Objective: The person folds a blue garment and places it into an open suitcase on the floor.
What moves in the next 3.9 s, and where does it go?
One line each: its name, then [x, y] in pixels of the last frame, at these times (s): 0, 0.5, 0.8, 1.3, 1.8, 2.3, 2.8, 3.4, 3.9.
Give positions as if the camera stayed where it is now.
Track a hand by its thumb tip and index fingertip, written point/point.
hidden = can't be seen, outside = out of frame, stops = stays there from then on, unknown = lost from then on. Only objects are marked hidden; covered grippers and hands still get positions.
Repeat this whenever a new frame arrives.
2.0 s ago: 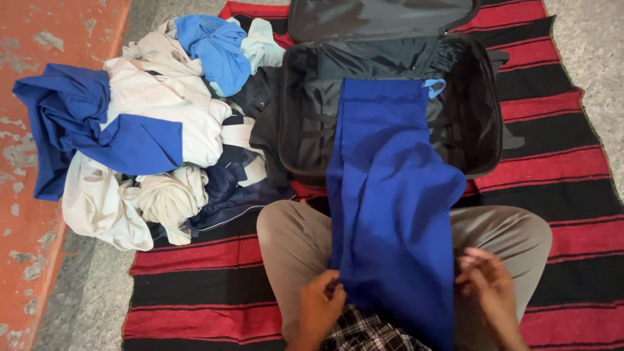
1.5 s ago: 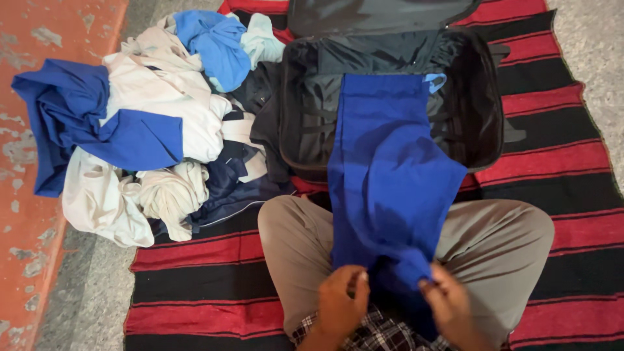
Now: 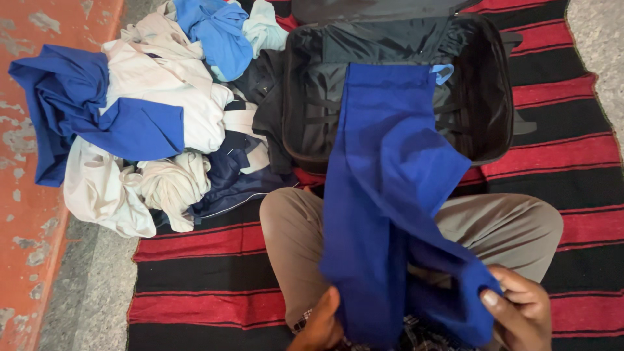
left hand: [333, 288]/[358, 272] [358, 286]/[352, 277] [343, 315]/[349, 294] [361, 178]/[341, 176] [349, 185]/[328, 181] [352, 202]/[352, 202] [336, 204]/[343, 199] [354, 241]/[352, 235] [344, 237]/[346, 227]
right hand: [483, 293]/[469, 274] [375, 321]/[363, 306] [437, 221]/[455, 202] [421, 196]/[420, 195] [415, 205]/[411, 206] [423, 220]/[420, 209] [432, 216]/[427, 210] [457, 247]/[458, 243] [467, 254]/[478, 258]

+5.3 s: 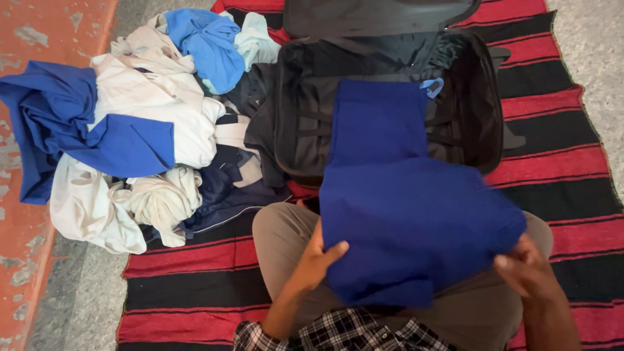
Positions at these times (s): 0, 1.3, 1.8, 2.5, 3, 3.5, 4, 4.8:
dark blue garment: [402, 207] [398, 222] [405, 218] [395, 210] [399, 199] [390, 257] [322, 257] [317, 242]
left hand: [344, 242]/[337, 213] [355, 313]/[362, 301] [341, 308]/[345, 307] [352, 185]/[339, 181] [348, 169]/[342, 168] [291, 320]/[293, 306] [211, 303]/[216, 270] [265, 288]/[283, 279]
right hand: [488, 255]/[485, 233] [457, 328]/[451, 299] [479, 327]/[473, 291] [455, 195]/[455, 192] [473, 191]/[482, 168] [513, 350]/[498, 321] outside/[334, 340] [356, 293]/[349, 275]

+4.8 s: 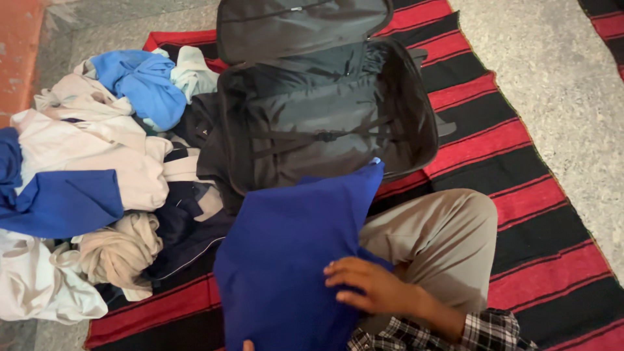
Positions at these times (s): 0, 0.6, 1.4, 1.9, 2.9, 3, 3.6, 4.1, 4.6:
dark blue garment: [293, 258] [288, 260] [395, 241] [367, 257] [367, 264] [378, 265] [374, 264] [378, 257] [374, 258]
left hand: [248, 320]/[266, 306] [240, 321]/[258, 295] [254, 265]/[264, 242] [251, 285]/[246, 265] [371, 335]/[372, 300] [374, 338]/[380, 307] [348, 296]/[332, 256] [358, 302]/[345, 264] [240, 208]/[224, 187]
right hand: [339, 301]/[329, 285] [332, 315]/[331, 274] [470, 297]/[458, 260] [391, 334]/[377, 312] [460, 283]/[443, 265] [468, 303]/[456, 273] [365, 271]/[367, 236] [361, 288]/[351, 253] [363, 285]/[352, 252]

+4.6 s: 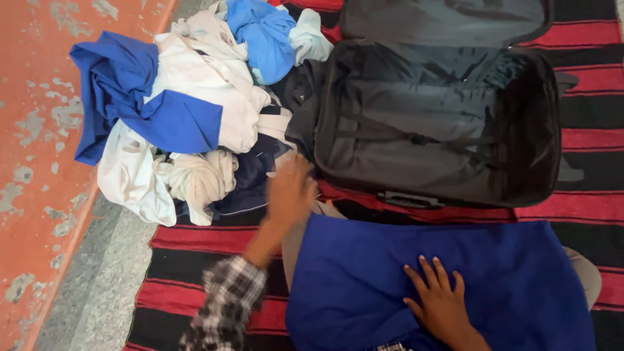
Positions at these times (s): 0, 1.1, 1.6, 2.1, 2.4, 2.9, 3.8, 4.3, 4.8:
dark blue garment: [434, 281] [425, 329] stops
blue drawstring trousers: [132, 99] [201, 121] [256, 176] [368, 190] [428, 229] [457, 235] [426, 246] [438, 254] [462, 265]
left hand: [312, 182]/[303, 158] [403, 242]/[399, 229] [220, 193]/[239, 159] [398, 225]/[410, 209] [464, 342]/[473, 314] [428, 245]/[427, 213] [353, 247]/[355, 199] [356, 227]/[349, 205] [356, 229]/[333, 207]
right hand: [406, 299]/[405, 263] [365, 175]/[338, 177] [500, 249]/[476, 236] [482, 235]/[466, 224] [461, 212]/[452, 198] [496, 269]/[482, 240] [459, 229]/[513, 196] [545, 217]/[553, 216] outside

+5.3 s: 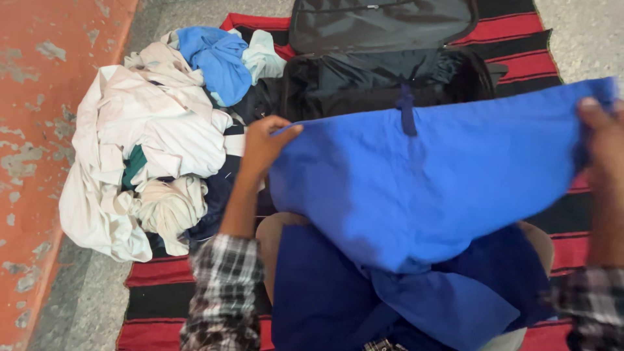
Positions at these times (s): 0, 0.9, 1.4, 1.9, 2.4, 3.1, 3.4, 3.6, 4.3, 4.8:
blue drawstring trousers: [419, 200] [402, 217] [402, 225] [401, 199] [395, 216] [388, 200] [389, 200] [394, 201] [387, 199] [395, 188]
left hand: [301, 132]/[296, 131] [372, 192]/[372, 180] [339, 192]/[352, 179] [334, 133]/[331, 121] [334, 145]/[338, 138] [337, 89]/[343, 73] [347, 69]/[354, 52] [349, 71]/[358, 54] [367, 116]/[375, 97] [350, 100]/[353, 85]
right hand: [568, 114]/[566, 121] [404, 206]/[399, 183] [446, 178]/[427, 160] [470, 125]/[482, 92] [433, 143]/[439, 149] [433, 292]/[427, 262] [451, 336]/[426, 295] [421, 329]/[415, 307] [440, 154]/[436, 143] [465, 94]/[487, 87]

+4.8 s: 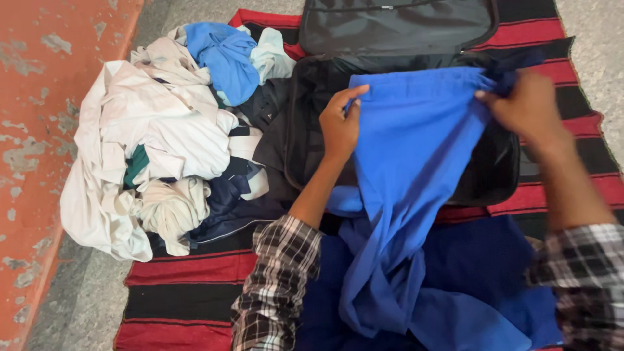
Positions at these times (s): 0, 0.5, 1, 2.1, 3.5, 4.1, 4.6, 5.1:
blue drawstring trousers: [402, 195] [388, 217] [385, 231] [405, 235] [388, 236] [389, 208] [393, 198] [396, 142]
left hand: [360, 104]/[363, 88] [345, 135]/[350, 127] [347, 145]/[340, 134] [353, 208]/[341, 210] [351, 179]/[335, 170] [344, 126]/[344, 125] [352, 111]/[355, 119] [359, 15]/[349, 24]
right hand: [479, 100]/[502, 94] [429, 133]/[434, 138] [428, 145]/[441, 136] [470, 272]/[467, 247] [402, 173]/[414, 176] [427, 120]/[427, 122] [445, 107]/[451, 115] [455, 22]/[451, 31]

